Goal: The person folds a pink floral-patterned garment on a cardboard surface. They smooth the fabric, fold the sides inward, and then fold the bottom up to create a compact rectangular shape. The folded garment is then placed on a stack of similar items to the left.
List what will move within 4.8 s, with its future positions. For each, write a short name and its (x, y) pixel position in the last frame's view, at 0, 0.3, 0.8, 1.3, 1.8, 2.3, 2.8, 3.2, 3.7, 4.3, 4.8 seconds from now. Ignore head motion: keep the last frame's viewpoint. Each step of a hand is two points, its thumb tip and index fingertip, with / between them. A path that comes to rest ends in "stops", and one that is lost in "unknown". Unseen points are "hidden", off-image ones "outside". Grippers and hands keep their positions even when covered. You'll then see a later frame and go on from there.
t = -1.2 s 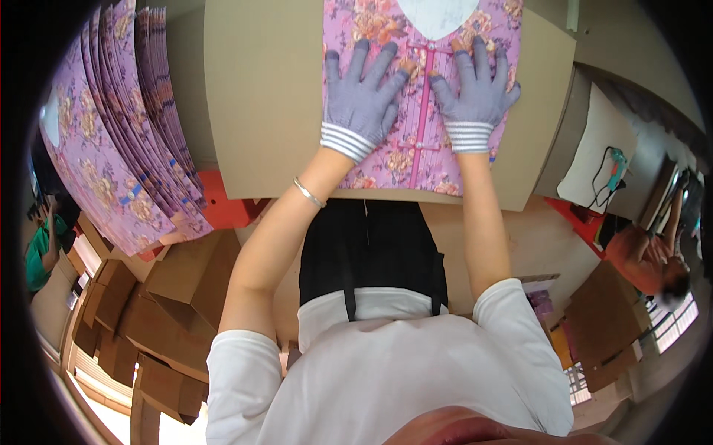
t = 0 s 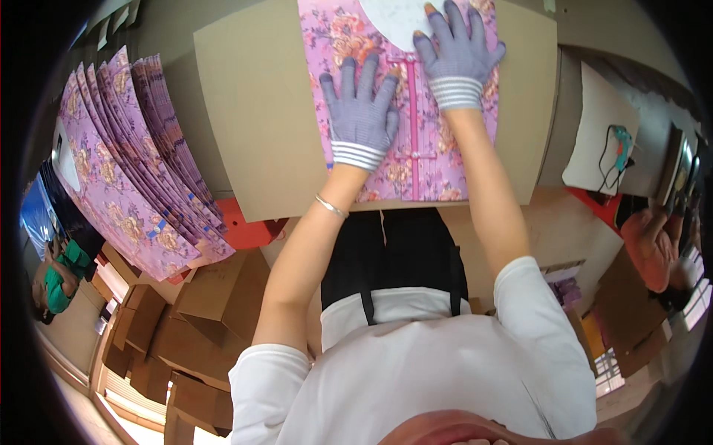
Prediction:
pink floral paper garment: (410, 80) (410, 80) (410, 80) (410, 80) (410, 80) (410, 80) (410, 80) (410, 80) (410, 80) (410, 80) (396, 93)
left hand: (390, 112)/(393, 79) (404, 107)/(415, 76) (393, 114)/(408, 86) (392, 108)/(412, 80) (391, 102)/(406, 75) (399, 148)/(412, 129) (401, 151)/(410, 129) (396, 148)/(412, 129) (396, 155)/(407, 136) (400, 152)/(410, 133) (378, 129)/(377, 103)
right hand: (419, 40)/(433, 16) (420, 40)/(433, 11) (435, 108)/(427, 75) outside (427, 233)/(423, 217) (495, 200)/(486, 195) (498, 122)/(483, 124) (485, 208)/(477, 215) (493, 106)/(487, 117) (494, 6)/(483, 6) (494, 185)/(486, 190)

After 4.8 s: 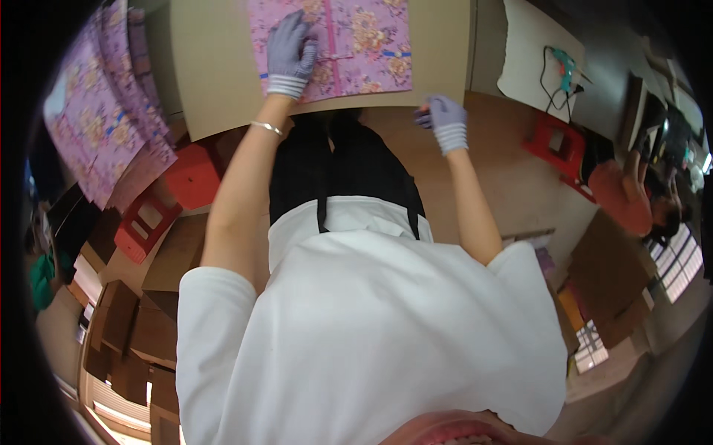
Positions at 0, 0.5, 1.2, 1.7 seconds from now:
pink floral paper garment: (330, 18) (308, 20) (98, 110) (100, 131)
left hand: (312, 42)/(311, 20) (233, 93)/(215, 81) (78, 156)/(65, 157) (275, 80)/(262, 58)
right hand: (430, 101)/(422, 105) (382, 60)/(377, 70) (420, 41)/(424, 35) (459, 49)/(477, 46)

